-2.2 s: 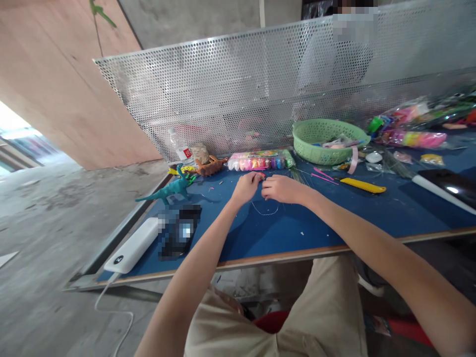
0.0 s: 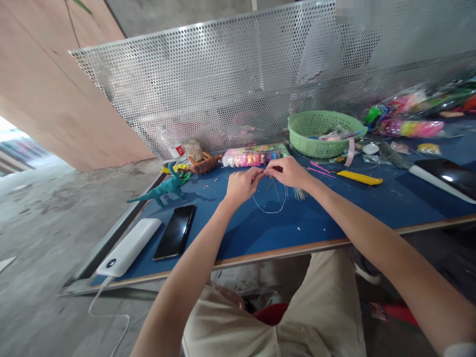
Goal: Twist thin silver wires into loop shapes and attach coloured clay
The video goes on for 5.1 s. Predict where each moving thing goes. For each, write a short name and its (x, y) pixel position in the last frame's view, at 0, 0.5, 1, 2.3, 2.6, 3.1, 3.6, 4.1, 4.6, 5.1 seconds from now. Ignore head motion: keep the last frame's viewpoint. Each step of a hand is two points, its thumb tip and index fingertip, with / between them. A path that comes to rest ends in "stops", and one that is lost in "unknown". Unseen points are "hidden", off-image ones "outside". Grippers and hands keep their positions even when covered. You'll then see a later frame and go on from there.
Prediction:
thin silver wire loop: (269, 194) (265, 194) (254, 193) (239, 197) (237, 202) (239, 209) (239, 209) (241, 204) (255, 181) (270, 185)
left hand: (262, 175)/(262, 172) (260, 175)/(261, 172) (261, 172)/(265, 174) (257, 185)/(257, 185) (257, 194)/(257, 196) (260, 203)/(259, 203) (260, 205)/(260, 202) (258, 189)/(259, 193) (253, 161)/(251, 170) (261, 165)/(261, 169)
right hand: (264, 172)/(268, 178) (261, 170)/(266, 178) (267, 162)/(267, 166) (279, 164)/(274, 167) (279, 167)/(272, 172) (274, 191)/(273, 198) (271, 194)/(265, 197) (267, 191)/(262, 195) (276, 150)/(269, 151) (268, 161)/(269, 168)

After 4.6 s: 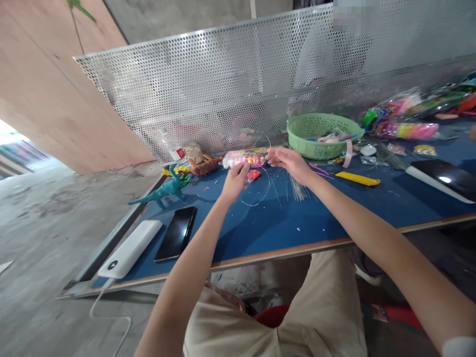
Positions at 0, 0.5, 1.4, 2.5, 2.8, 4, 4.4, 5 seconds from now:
thin silver wire loop: (255, 182) (269, 186) (273, 191) (248, 195) (245, 197) (251, 204) (255, 204) (257, 200)
left hand: (253, 163)/(251, 171) (261, 167)/(261, 171) (261, 172)/(260, 173) (263, 178)/(262, 180) (261, 180)/(258, 183) (267, 184)/(263, 188) (269, 183)/(266, 187) (267, 177)/(263, 181)
right hand: (276, 152)/(268, 153) (267, 163)/(269, 170) (264, 170)/(265, 174) (271, 159)/(275, 171) (272, 163)/(273, 169) (275, 163)/(268, 161) (277, 163)/(269, 162) (269, 172)/(270, 169)

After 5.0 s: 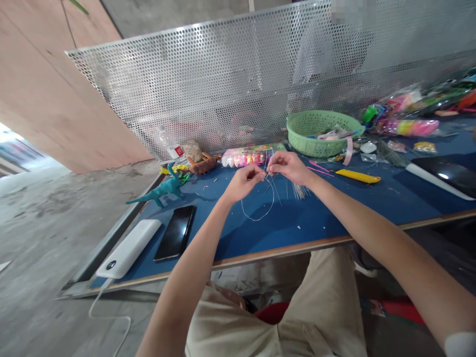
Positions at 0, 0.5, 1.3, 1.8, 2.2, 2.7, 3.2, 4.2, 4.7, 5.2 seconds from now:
thin silver wire loop: (257, 198) (259, 184) (246, 187) (249, 187) (248, 189) (246, 187) (246, 187) (259, 193) (257, 194) (239, 190)
left hand: (267, 175)/(263, 179) (260, 167)/(259, 172) (253, 172)/(255, 172) (255, 176)/(259, 174) (256, 176)/(258, 180) (255, 176)/(257, 178) (255, 175)/(258, 173) (260, 168)/(260, 177) (262, 170)/(259, 179) (256, 182)/(249, 189)
right hand: (269, 170)/(270, 167) (272, 159)/(274, 158) (271, 171)/(268, 174) (272, 167)/(267, 170) (270, 168)/(268, 166) (272, 170)/(271, 177) (272, 167)/(270, 173) (268, 171)/(265, 170) (267, 171)/(269, 169) (275, 161)/(267, 152)

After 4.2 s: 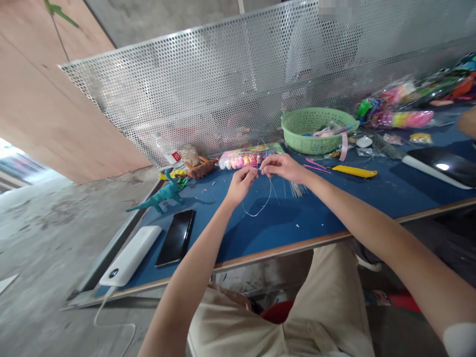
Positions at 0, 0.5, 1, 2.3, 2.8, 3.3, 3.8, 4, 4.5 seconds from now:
thin silver wire loop: (256, 194) (254, 195) (236, 192) (248, 195) (258, 186) (276, 181) stops
left hand: (256, 169)/(256, 178) (257, 171)/(255, 180) (253, 183)/(246, 190) (250, 172)/(250, 182) (253, 170)/(254, 176) (251, 164)/(252, 160) (248, 166)/(247, 165) (249, 168)/(246, 168) (245, 165)/(244, 167)
right hand: (263, 171)/(261, 170) (263, 171)/(264, 170) (269, 162)/(261, 153) (265, 161)/(259, 166) (258, 166)/(258, 170) (264, 163)/(264, 167) (264, 167)/(264, 172) (263, 169)/(264, 175) (263, 169)/(263, 177)

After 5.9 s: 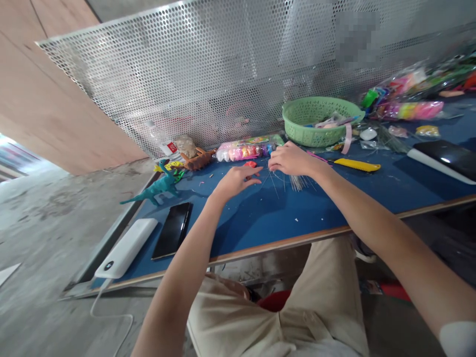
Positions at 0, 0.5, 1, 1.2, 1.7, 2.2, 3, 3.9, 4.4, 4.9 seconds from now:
thin silver wire loop: (258, 178) (258, 177) (261, 175) (261, 171) (251, 153) (237, 124) (240, 116) (225, 122) (230, 118) (242, 109)
left hand: (261, 183)/(266, 170) (262, 181)/(265, 169) (262, 182)/(263, 172) (262, 180)/(262, 177) (252, 161)/(252, 164) (256, 165)/(255, 165) (257, 163)/(257, 164) (252, 158)/(252, 162) (253, 159)/(252, 160) (256, 162)/(256, 160)
right hand: (271, 167)/(274, 172) (271, 166)/(275, 169) (273, 165)/(276, 171) (269, 161)/(268, 164) (265, 152)/(263, 151) (254, 172)/(255, 171) (256, 164)/(258, 166) (257, 164)/(259, 168) (258, 161)/(261, 162) (260, 157)/(258, 161)

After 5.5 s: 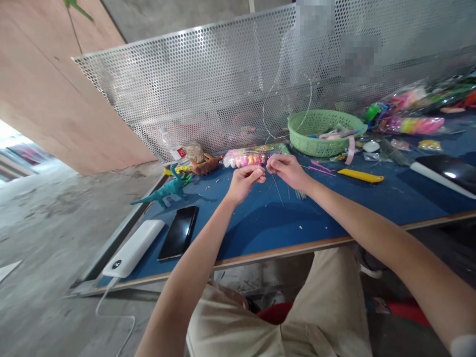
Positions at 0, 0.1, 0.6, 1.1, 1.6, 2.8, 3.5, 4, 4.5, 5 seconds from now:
thin silver wire loop: (287, 107) (294, 113) (275, 144) (260, 169) (254, 178) (251, 191) (246, 189) (250, 192) stops
left hand: (263, 171)/(263, 173) (263, 172)/(263, 174) (265, 174)/(264, 174) (252, 166)/(250, 158) (252, 172)/(246, 159) (259, 177)/(263, 177) (255, 175)/(257, 177) (261, 176)/(261, 179) stops
right hand: (271, 163)/(269, 168) (273, 161)/(271, 167) (274, 156)/(273, 164) (274, 159)/(275, 167) (275, 158)/(274, 162) (271, 173)/(270, 179) (275, 169)/(267, 162) (270, 179)/(263, 170) (269, 178)/(262, 168) (275, 164)/(271, 161)

